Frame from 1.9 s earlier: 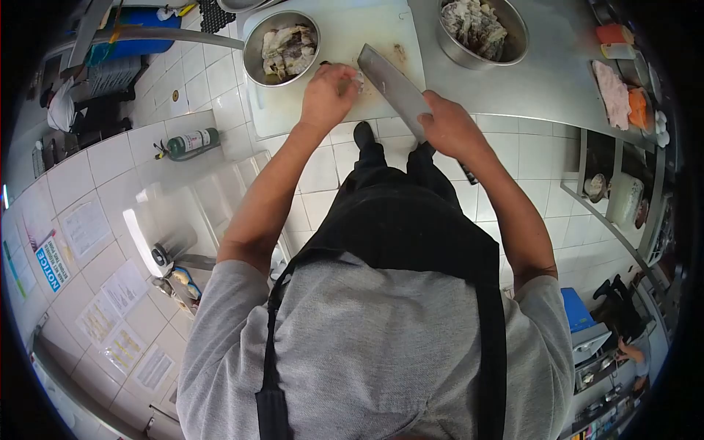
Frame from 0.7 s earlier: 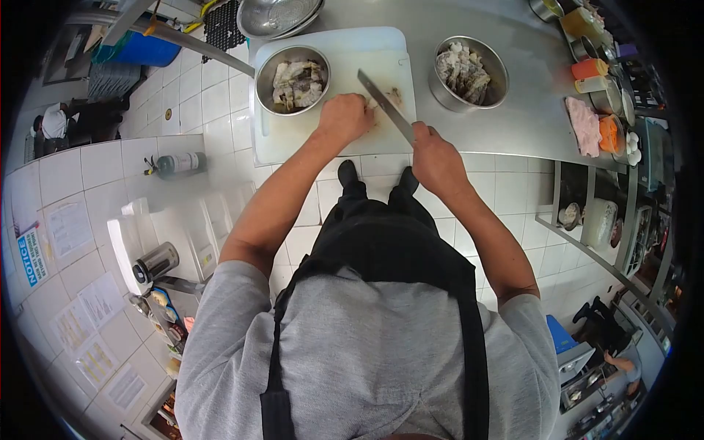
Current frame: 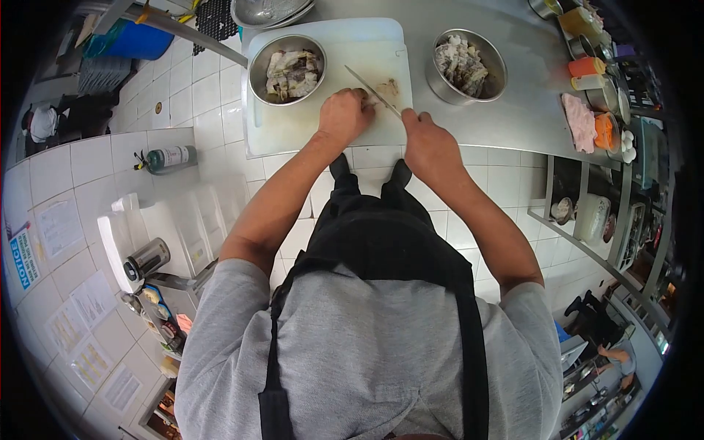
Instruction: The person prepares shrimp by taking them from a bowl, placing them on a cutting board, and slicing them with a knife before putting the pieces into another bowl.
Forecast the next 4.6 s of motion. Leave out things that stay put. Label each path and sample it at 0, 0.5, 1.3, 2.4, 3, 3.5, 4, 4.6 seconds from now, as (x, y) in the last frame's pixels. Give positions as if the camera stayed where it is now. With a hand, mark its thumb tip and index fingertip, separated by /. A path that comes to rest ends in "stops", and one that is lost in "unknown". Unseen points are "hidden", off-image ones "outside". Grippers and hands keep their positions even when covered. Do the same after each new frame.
large steel cleaver knife: (381, 98) (382, 106) (382, 114) (408, 95) (404, 90) (405, 90) (412, 138) (405, 142)
raw shrimp: hidden hidden hidden hidden hidden (363, 65) (373, 91) (374, 92)
left hand: (368, 108)/(365, 99) (361, 110)/(358, 104) (358, 116)/(354, 111) (405, 85)/(392, 81) (286, 66)/(281, 59) (359, 83)/(359, 73) (372, 109)/(367, 97) (373, 111)/(366, 96)
right hand: (415, 136)/(412, 124) (417, 142)/(414, 130) (417, 148)/(414, 135) (424, 128)/(427, 114) (425, 131)/(427, 116) (426, 130)/(427, 116) (422, 158)/(423, 149) (418, 165)/(414, 157)

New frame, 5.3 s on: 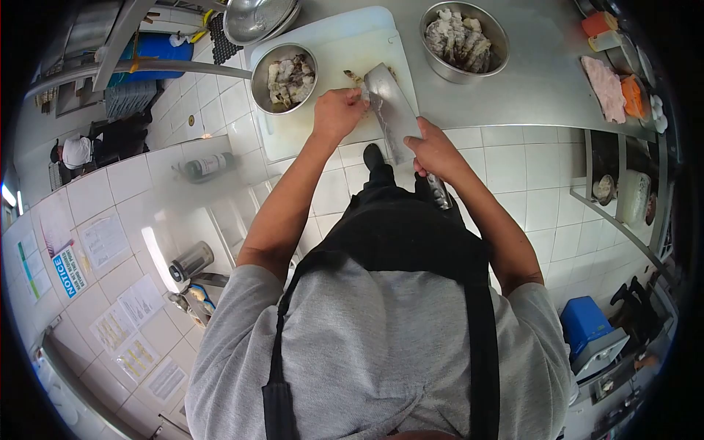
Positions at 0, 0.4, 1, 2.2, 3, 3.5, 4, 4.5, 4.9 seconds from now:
large steel cleaver knife: (397, 120) (388, 111) (394, 108) (393, 98) (380, 101) (378, 104) (375, 108) (373, 108) (367, 112)
raw shrimp: (361, 86) (355, 90) (360, 96) (373, 92) (378, 93) (376, 94) (378, 97) (382, 96) (377, 99)
left hand: (368, 105)/(358, 92) (366, 101)/(353, 96) (366, 101)/(353, 101) (360, 105)/(357, 104) (368, 101)/(365, 92) (366, 102)/(361, 96) (360, 109)/(360, 101) (361, 109)/(357, 104) (357, 114)/(352, 108)
right hand: (407, 140)/(411, 132) (394, 128)/(400, 124) (402, 129)/(410, 123) (420, 132)/(425, 120) (417, 134)/(414, 122) (417, 133)/(413, 121) (415, 138)/(411, 127) (412, 139)/(408, 128) (406, 141)/(403, 130)

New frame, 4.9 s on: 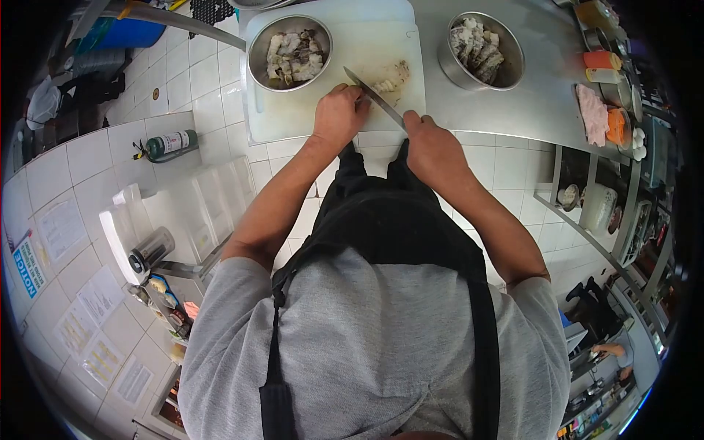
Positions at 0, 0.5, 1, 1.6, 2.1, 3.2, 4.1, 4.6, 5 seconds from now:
large steel cleaver knife: (382, 103) (376, 103) (426, 86) (417, 69) (419, 70) (411, 127) (405, 114) (404, 109) (397, 103)
raw shrimp: (378, 89) (379, 89) (443, 47) (528, 66) stops
raw shrimp: hidden hidden hidden hidden (311, 56) (372, 75) (371, 75) stops
left hand: (364, 103)/(360, 96) (358, 111)/(353, 102) (433, 63)/(421, 47) (312, 70)/(315, 53) (310, 68)/(318, 48) (367, 93)/(366, 76) (373, 95)/(367, 77) (374, 94)/(363, 80) (378, 92)/(362, 82)
right hand: (419, 140)/(416, 128) (409, 136)/(409, 126) (437, 111)/(440, 97) (436, 113)/(441, 98) (437, 113)/(442, 99) (423, 151)/(420, 142) (417, 138)/(416, 131) (413, 132)/(413, 124) (401, 128)/(407, 124)

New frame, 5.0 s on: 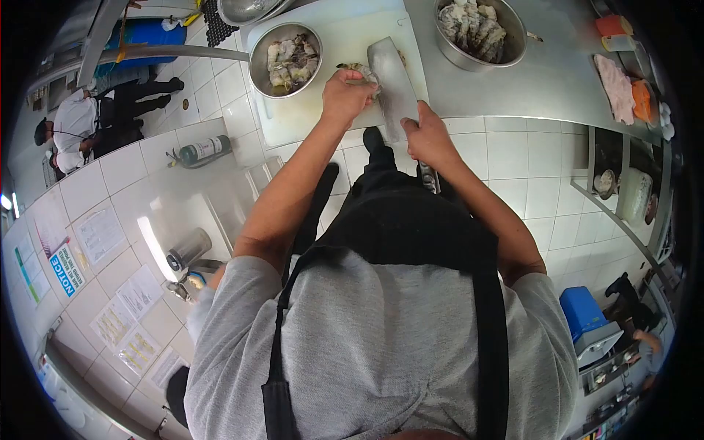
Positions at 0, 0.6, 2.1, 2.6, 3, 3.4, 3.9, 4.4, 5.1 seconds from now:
large steel cleaver knife: (396, 95) (400, 96) (398, 91) (396, 92) (385, 83) (373, 76) (373, 81) (375, 88) (376, 96)
left hand: (377, 85)/(361, 78) (376, 87)/(360, 80) (367, 90)/(358, 90) (371, 87)/(370, 80) (369, 88)/(366, 79) (369, 91)/(365, 82) (369, 92)/(364, 84) (366, 94)/(362, 87) (355, 101)/(351, 93)
right hand: (403, 119)/(411, 114) (407, 125)/(414, 123) (426, 125)/(432, 111) (434, 133)/(430, 117) (425, 121)/(421, 106) (414, 109)/(409, 96) (414, 111)/(409, 98) (416, 118)/(412, 107) (419, 128)/(414, 117)

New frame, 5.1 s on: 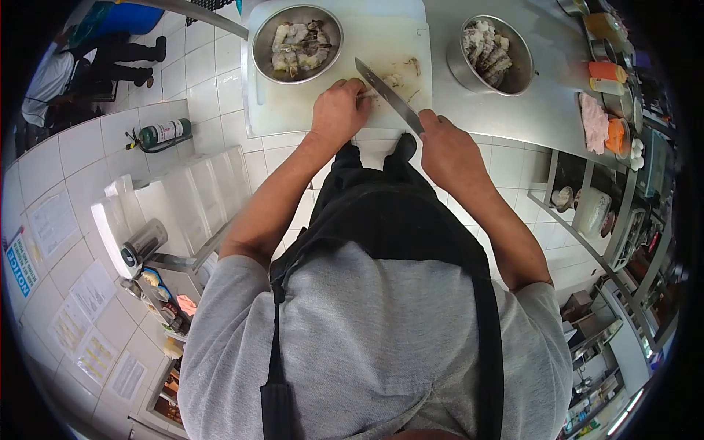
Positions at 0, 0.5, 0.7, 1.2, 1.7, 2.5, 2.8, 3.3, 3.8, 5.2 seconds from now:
large steel cleaver knife: (395, 101) (387, 96) (376, 100) (395, 96) (403, 84) (405, 87) (398, 84) (425, 67) (424, 68) (427, 119)
left hand: (364, 100)/(360, 92) (359, 101)/(356, 94) (360, 101)/(352, 96) (365, 102)/(358, 97) (385, 91)/(373, 77) (380, 85)/(375, 77) (380, 86)/(376, 77) (394, 69)/(381, 70) (294, 17)/(282, 9) (377, 79)/(375, 63)
right hand: (432, 140)/(429, 128) (423, 132)/(420, 120) (412, 134)/(410, 124) (428, 131)/(432, 122) (431, 119)/(434, 111) (430, 120)/(433, 106) (422, 118)/(425, 105) (443, 111)/(447, 98) (442, 106)/(445, 94) (435, 144)/(434, 133)

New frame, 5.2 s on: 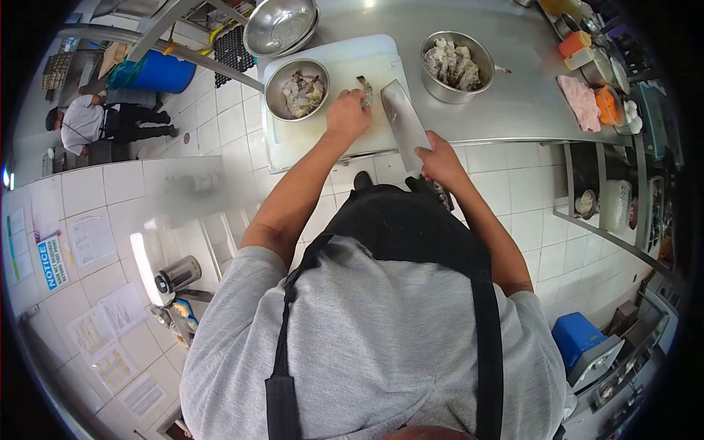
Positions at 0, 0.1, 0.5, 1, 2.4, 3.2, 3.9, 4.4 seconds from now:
large steel cleaver knife: (407, 131) (404, 129) (401, 131) (399, 130) (402, 106) (391, 112) (394, 120) (389, 119)
raw shrimp: (366, 92) (366, 94) (365, 93) (362, 96) (364, 116) (374, 113) stops
left hand: (365, 109)/(361, 97) (365, 107)/(361, 99) (364, 106)/(360, 97) (365, 108)/(356, 100) (357, 116)/(349, 112) (374, 118)/(369, 110) (371, 120)/(367, 113) (371, 124)/(365, 115)
right hand: (418, 150)/(418, 143) (416, 148)/(415, 141) (415, 147)/(416, 133) (411, 145)/(414, 129) (425, 124)/(426, 115) (425, 135)/(422, 127) (436, 143)/(429, 133) (429, 138)/(423, 129)

